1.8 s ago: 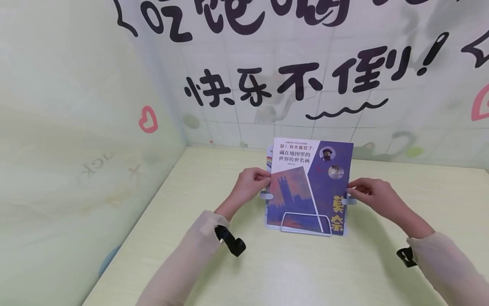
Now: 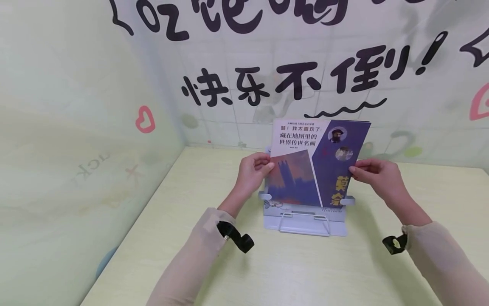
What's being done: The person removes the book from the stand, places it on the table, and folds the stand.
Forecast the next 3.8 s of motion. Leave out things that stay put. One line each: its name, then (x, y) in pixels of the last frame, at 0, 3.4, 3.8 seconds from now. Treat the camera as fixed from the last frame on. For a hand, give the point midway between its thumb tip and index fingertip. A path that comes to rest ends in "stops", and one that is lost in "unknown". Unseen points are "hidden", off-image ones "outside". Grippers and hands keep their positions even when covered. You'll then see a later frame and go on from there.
purple and white art book: (315, 162) (436, 260) (410, 258)
left hand: (267, 161) (365, 242) (360, 232)

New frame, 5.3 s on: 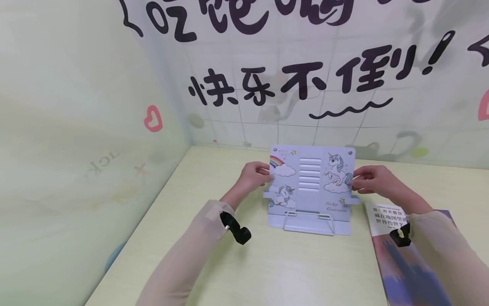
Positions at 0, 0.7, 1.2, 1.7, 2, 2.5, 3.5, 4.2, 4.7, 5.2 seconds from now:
lavender unicorn book stand: (310, 189) (309, 188) (307, 188) (307, 188) (308, 189) (304, 190) (304, 190) (305, 190) (303, 192) (303, 195)
left hand: (265, 173) (267, 174) (265, 178) (269, 184) (272, 189) (274, 194) (273, 193) (273, 193) (278, 202) (285, 211)
right hand: (343, 180) (341, 178) (335, 172) (331, 167) (329, 164) (323, 161) (318, 209) (316, 209) (316, 207) (315, 204)

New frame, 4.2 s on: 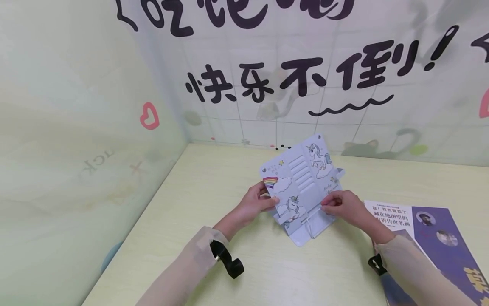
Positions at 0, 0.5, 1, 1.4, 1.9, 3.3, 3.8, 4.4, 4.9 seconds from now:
lavender unicorn book stand: (304, 189) (302, 191) (302, 194) (301, 195) (299, 196) (309, 194) (324, 197) (323, 198) (320, 199)
left hand: (272, 192) (277, 201) (284, 210) (291, 215) (273, 200) (299, 158) (322, 158) (296, 155) (277, 191)
right hand: (315, 208) (315, 206) (315, 202) (312, 198) (310, 197) (301, 207) (320, 207) stops

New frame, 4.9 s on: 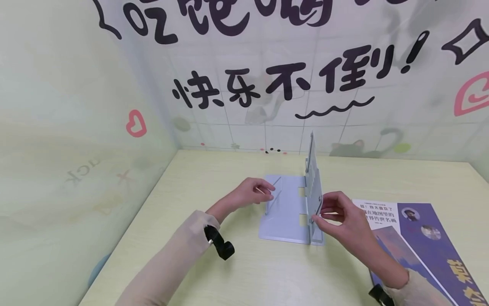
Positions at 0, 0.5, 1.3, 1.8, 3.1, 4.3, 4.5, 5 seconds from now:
lavender unicorn book stand: (307, 200) (307, 200) (307, 200) (307, 200) (290, 193) (281, 201) stops
left hand: (266, 194) (270, 202) (282, 210) (283, 212) (275, 165) (238, 200) stops
right hand: (310, 209) (308, 209) (308, 208) (308, 209) (279, 210) (251, 230) (250, 230) (255, 224)

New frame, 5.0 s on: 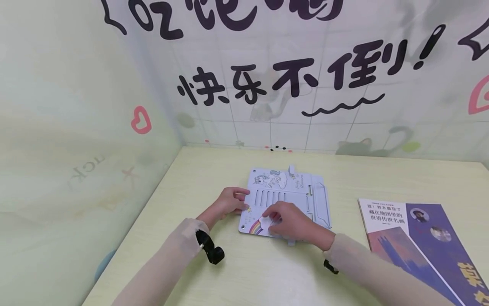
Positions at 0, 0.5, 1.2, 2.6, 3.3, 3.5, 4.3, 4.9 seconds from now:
left hand: (242, 200) (243, 199) (243, 200) (243, 200) (258, 176) (272, 170) (285, 168) (285, 170)
right hand: (260, 223) (308, 209) (316, 222) (311, 225) (297, 239) (292, 249) (288, 246) (289, 242)

